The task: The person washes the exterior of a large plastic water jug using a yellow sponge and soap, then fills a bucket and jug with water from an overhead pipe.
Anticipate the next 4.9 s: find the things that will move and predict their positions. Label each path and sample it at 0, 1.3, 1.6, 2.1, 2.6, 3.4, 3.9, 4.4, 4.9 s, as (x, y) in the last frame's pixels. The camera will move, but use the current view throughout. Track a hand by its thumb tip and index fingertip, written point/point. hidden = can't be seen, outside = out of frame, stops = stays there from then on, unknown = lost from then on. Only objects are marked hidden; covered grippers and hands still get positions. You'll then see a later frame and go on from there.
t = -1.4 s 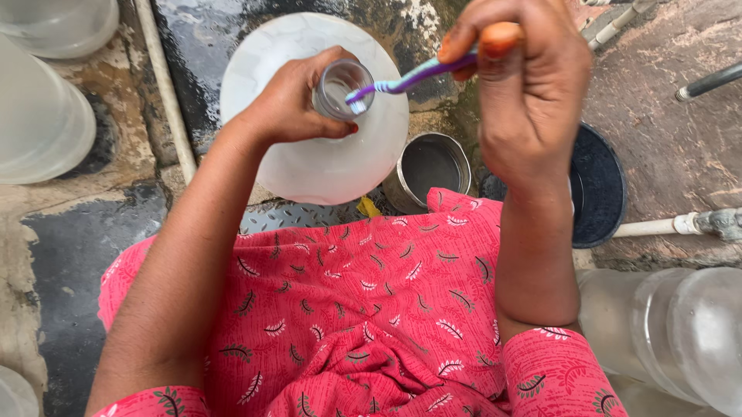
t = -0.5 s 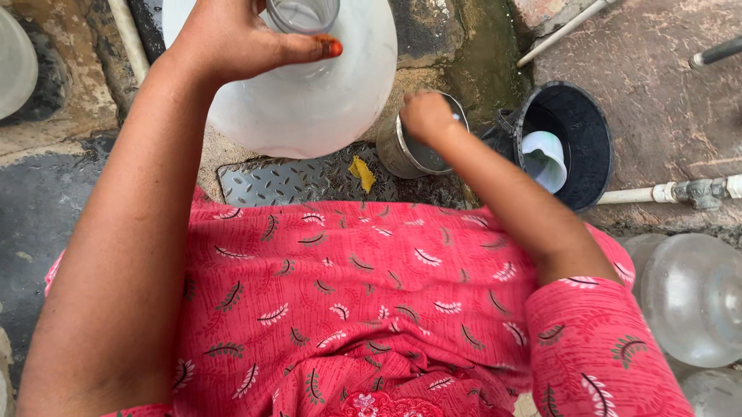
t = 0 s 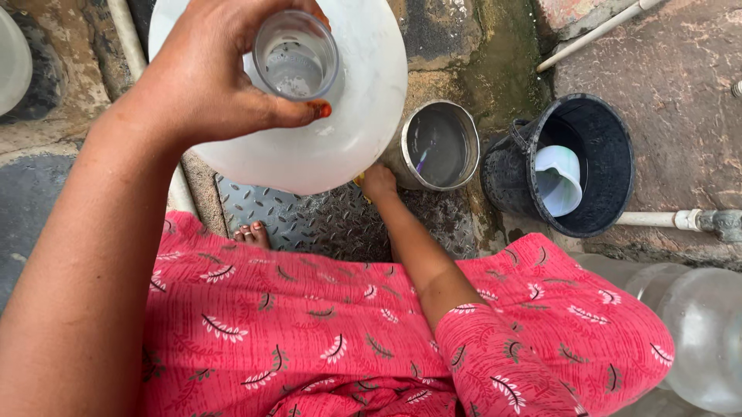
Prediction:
large translucent plastic water jug: (290, 93) (357, 119) (351, 128) (323, 125) (283, 112) (254, 72) (255, 83) (266, 75) (268, 63)
yellow sponge: (361, 183) (437, 317) (611, 256) (425, 226) (338, 71) (284, 149) (457, 120) (443, 81) (422, 69)
left hand: (318, 113)/(319, 24) (388, 79)/(353, 32) (355, 92)/(333, 37) (308, 82)/(284, 33) (248, 65)/(213, 25) outside (152, 22)/outside (127, 20)/(91, 12) (137, 14)/(106, 4)
right hand: (359, 177)/(368, 163) (317, 181)/(331, 161) (385, 100)/(394, 82) (326, 126)/(330, 100) (281, 113)/(274, 56) (237, 198)/(241, 137) (368, 108)/(355, 68) (383, 100)/(373, 70) (369, 112)/(364, 78)

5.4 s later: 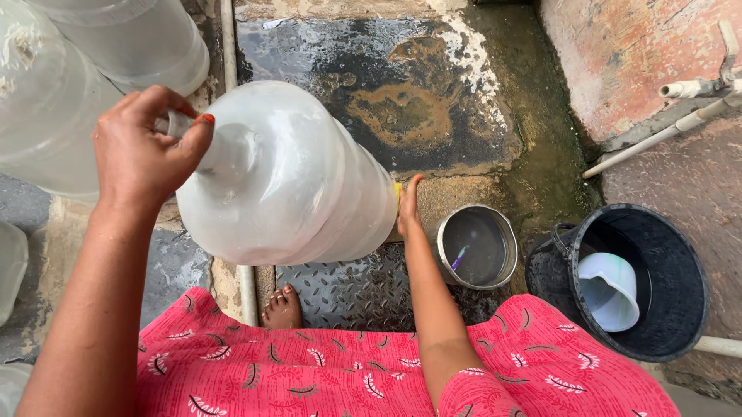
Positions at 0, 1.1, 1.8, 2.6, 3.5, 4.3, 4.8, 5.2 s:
large translucent plastic water jug: (288, 176) (275, 180) (280, 174) (269, 180) (265, 171) (288, 172) (280, 177) (272, 183)
yellow sponge: (399, 190) (340, 164) (375, 176) (390, 190) hidden (332, 153) (312, 151) (301, 177)
left hand: (208, 127)/(189, 116) (177, 131)/(157, 129) (165, 135)/(147, 132) (130, 149)/(133, 148) (133, 138)/(134, 134) (208, 144)/(162, 126) (206, 140)/(166, 123) (211, 142)/(176, 125)
right hand: (421, 177)/(394, 182) (346, 209)/(346, 164) (373, 202)/(376, 174) (412, 187)/(378, 186) (401, 209)/(378, 203) (339, 217)/(341, 159) (310, 228)/(319, 163) (265, 268)/(297, 184)

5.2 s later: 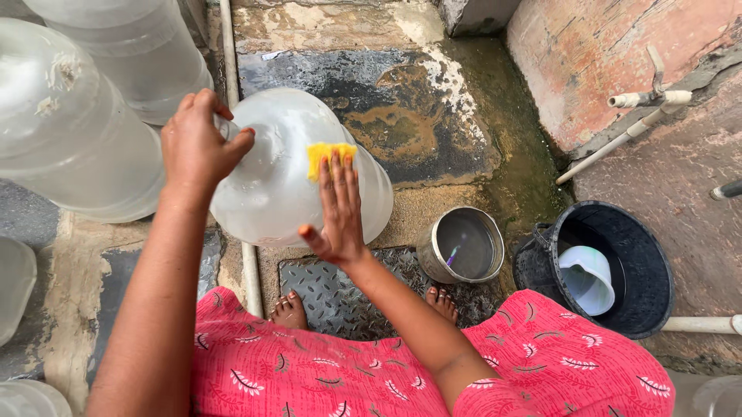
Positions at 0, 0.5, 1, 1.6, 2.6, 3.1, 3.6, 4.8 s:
large translucent plastic water jug: (299, 170) (290, 183) (293, 181) (301, 170) (285, 169) (274, 164) (289, 169) (300, 161)
yellow sponge: (330, 160) (306, 118) (314, 115) (311, 194) (397, 186) (362, 171) hidden (315, 216)
left hand: (248, 134)/(219, 119) (253, 139)/(226, 123) (253, 143)/(226, 127) (234, 134)/(210, 124) (180, 142)/(166, 134) (183, 142)/(176, 139) (190, 138)/(170, 128) (224, 130)/(192, 124)
right hand: (303, 236)/(324, 168) (285, 171)/(292, 122) (305, 163)/(309, 119) (309, 261)/(317, 196) (402, 187)/(395, 181) (349, 212)/(362, 176) (419, 195)/(384, 198) (293, 279)/(297, 220)

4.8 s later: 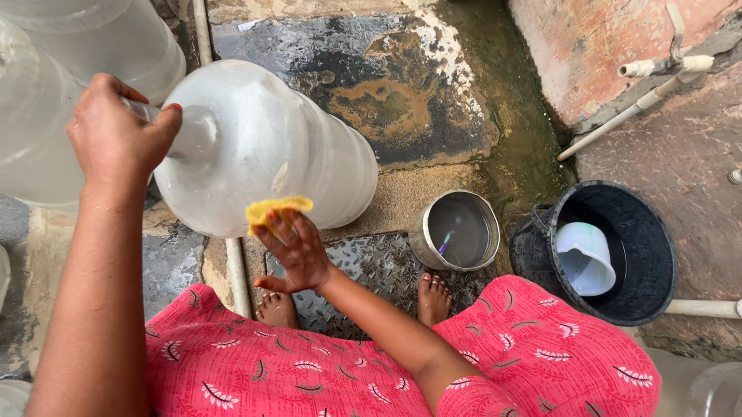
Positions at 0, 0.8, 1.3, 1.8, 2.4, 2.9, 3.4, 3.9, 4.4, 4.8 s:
large translucent plastic water jug: (264, 151) (269, 168) (266, 160) (259, 156) (252, 155) (244, 165) (245, 167) (238, 167) (257, 174) (266, 162)
yellow sponge: (278, 212) (270, 154) (213, 220) (375, 171) (376, 159) (337, 134) (364, 155) (369, 174) (384, 178) (297, 169)
left hand: (173, 119)/(137, 113) (210, 126)/(171, 110) (197, 120)/(162, 109) (158, 124)/(125, 119) (128, 132)/(109, 129) (123, 131)/(124, 132) (120, 132)/(114, 137) (105, 143)/(103, 148) (126, 129)/(107, 126) (150, 124)/(103, 120)
right hand: (255, 281)/(258, 217) (235, 225)/(240, 162) (200, 296)/(202, 226) (380, 172)/(374, 161) (366, 166)/(373, 150) (337, 174)/(339, 144) (359, 174)/(360, 156) (354, 194)/(369, 178) (407, 179)/(387, 179) (302, 226)/(309, 173)

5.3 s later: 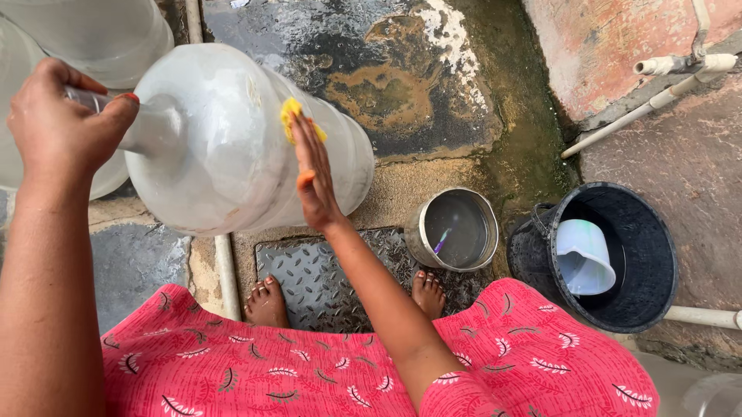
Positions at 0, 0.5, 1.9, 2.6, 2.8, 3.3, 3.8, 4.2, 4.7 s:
large translucent plastic water jug: (247, 141) (237, 148) (240, 154) (234, 155) (226, 160) (231, 160) (236, 157) stops
yellow sponge: (297, 119) (272, 110) (325, 150) (375, 163) (358, 145) (365, 151) (373, 157) (319, 135) (255, 152)
left hand: (125, 108)/(90, 103) (137, 110)/(106, 103) (130, 114)/(103, 108) (110, 131)/(88, 119) (106, 136)/(83, 124) (110, 138)/(87, 125) (116, 128)/(98, 123) (106, 119)/(66, 109) (110, 118)/(58, 107)
right hand: (313, 175)/(307, 123) (266, 158)/(268, 108) (312, 186)/(332, 146) (371, 172)/(373, 162) (355, 163)/(358, 144) (384, 182)/(367, 178) (380, 165)/(368, 151) (311, 187)/(332, 140) (260, 224)/(273, 156)

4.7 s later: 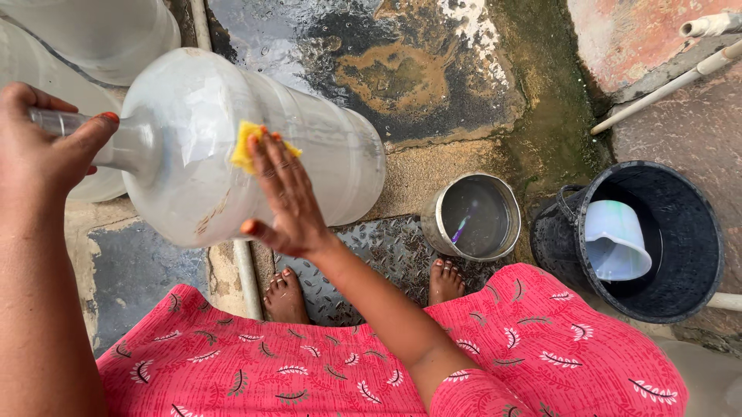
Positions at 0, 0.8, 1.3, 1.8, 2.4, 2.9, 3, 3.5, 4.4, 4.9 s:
large translucent plastic water jug: (247, 148) (244, 145) (247, 142) (245, 139) (243, 133) (249, 151) (250, 148) (239, 137) (235, 142) (242, 143)
yellow sponge: (260, 146) (241, 215) (378, 157) (374, 153) (311, 175) (380, 203) (390, 167) (327, 141) (363, 146) (387, 157)
left hand: (113, 116)/(62, 108) (123, 118)/(79, 107) (123, 115)/(82, 109) (117, 107)/(72, 100) (118, 110)/(106, 97) (112, 109)/(91, 111) (111, 110)/(77, 110) (117, 108)/(92, 105) (108, 116)/(83, 111) (104, 127)/(80, 127)
right hand: (268, 220)/(279, 149) (219, 271)/(241, 199) (374, 162)/(382, 141) (359, 175)/(373, 148) (290, 222)/(314, 174) (410, 170)/(376, 176) (403, 161)/(386, 162) (315, 187)/(338, 145) (358, 174)/(363, 143) (386, 166)/(379, 158)

